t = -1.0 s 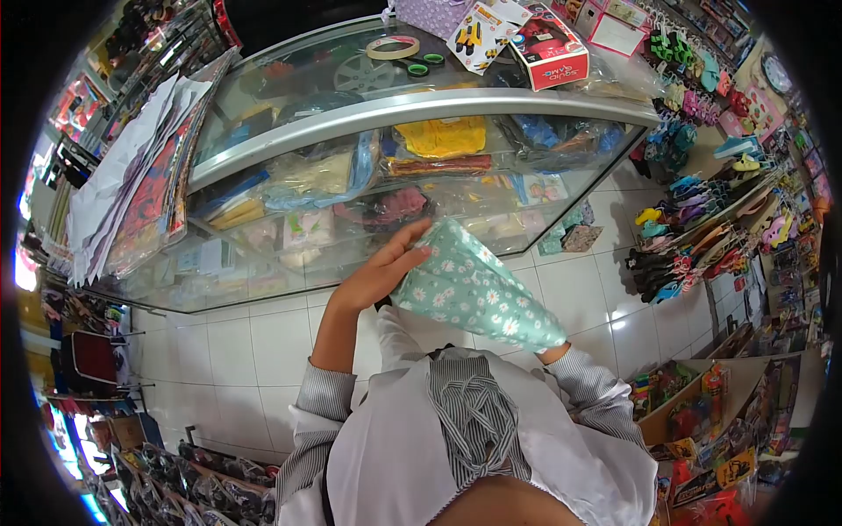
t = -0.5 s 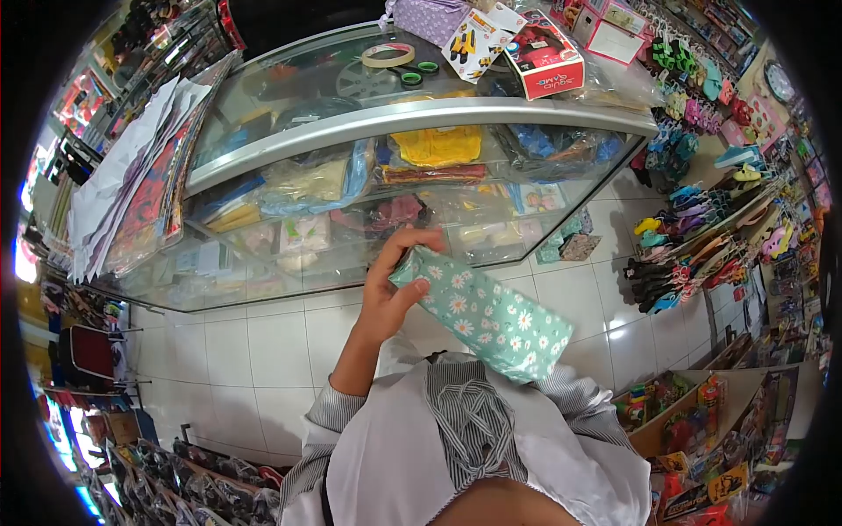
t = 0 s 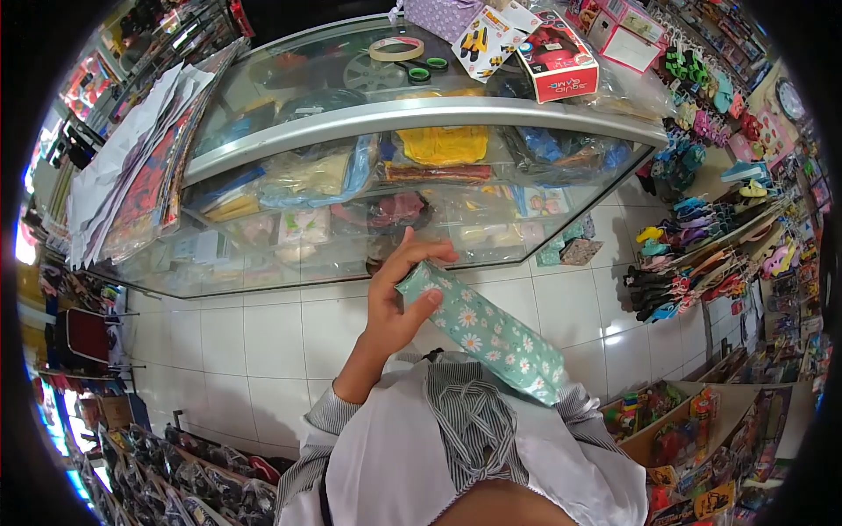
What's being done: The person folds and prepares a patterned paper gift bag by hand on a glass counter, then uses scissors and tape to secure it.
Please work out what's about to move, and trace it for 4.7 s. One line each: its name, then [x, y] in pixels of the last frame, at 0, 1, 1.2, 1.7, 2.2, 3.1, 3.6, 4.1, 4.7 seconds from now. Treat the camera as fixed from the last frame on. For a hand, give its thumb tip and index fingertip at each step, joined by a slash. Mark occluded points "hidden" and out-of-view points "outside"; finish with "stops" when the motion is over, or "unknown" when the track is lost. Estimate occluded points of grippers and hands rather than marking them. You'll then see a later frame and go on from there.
mint green daisy-print paper gift bag: [484, 330] [487, 333] [484, 335] [475, 304] [469, 333] [468, 335] [471, 340] [492, 346] [488, 349]
left hand: [439, 294]/[445, 248] [409, 272]/[433, 269] [402, 282]/[423, 269] [428, 286]/[428, 244] [412, 262]/[430, 256] [404, 263]/[425, 248] [412, 289]/[424, 248] [442, 298]/[448, 251] [431, 286]/[450, 273]
right hand: [503, 343]/[479, 324] [509, 352]/[485, 330] [503, 343]/[481, 321] [488, 301]/[464, 278] [484, 305]/[462, 281] [474, 316]/[450, 289] [472, 320]/[449, 293] [486, 328]/[460, 300] [493, 337]/[464, 309]

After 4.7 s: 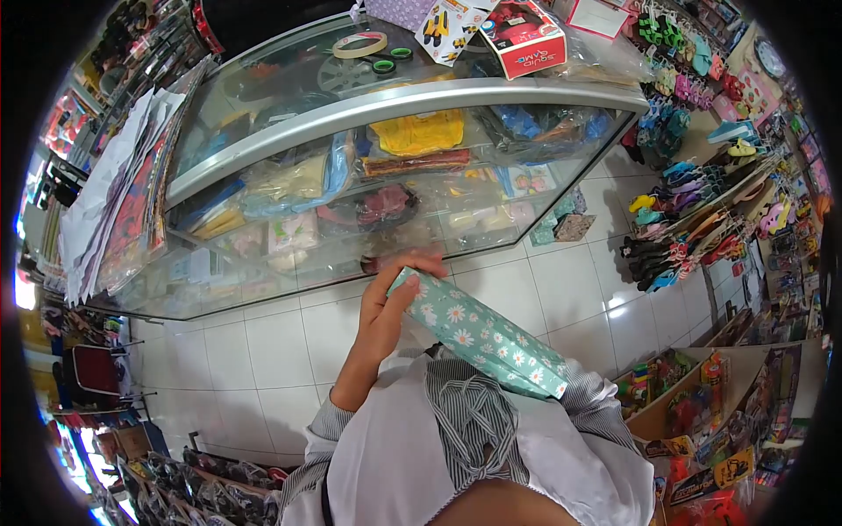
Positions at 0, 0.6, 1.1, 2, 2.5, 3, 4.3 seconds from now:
mint green daisy-print paper gift bag: [482, 335] [432, 294] [422, 297] [426, 302] [425, 319] [418, 313] [402, 331]
left hand: [414, 277]/[432, 262] [321, 265]/[343, 260] [327, 299]/[328, 292] [372, 284]/[372, 274] [399, 321]/[397, 295] [397, 314]/[392, 297] [382, 329]/[371, 312]
right hand: [486, 323]/[454, 296] [491, 333]/[490, 304] [498, 280]/[499, 272] [435, 327]/[435, 311] [438, 332]/[443, 294] [434, 322]/[432, 289] [426, 312]/[430, 299]

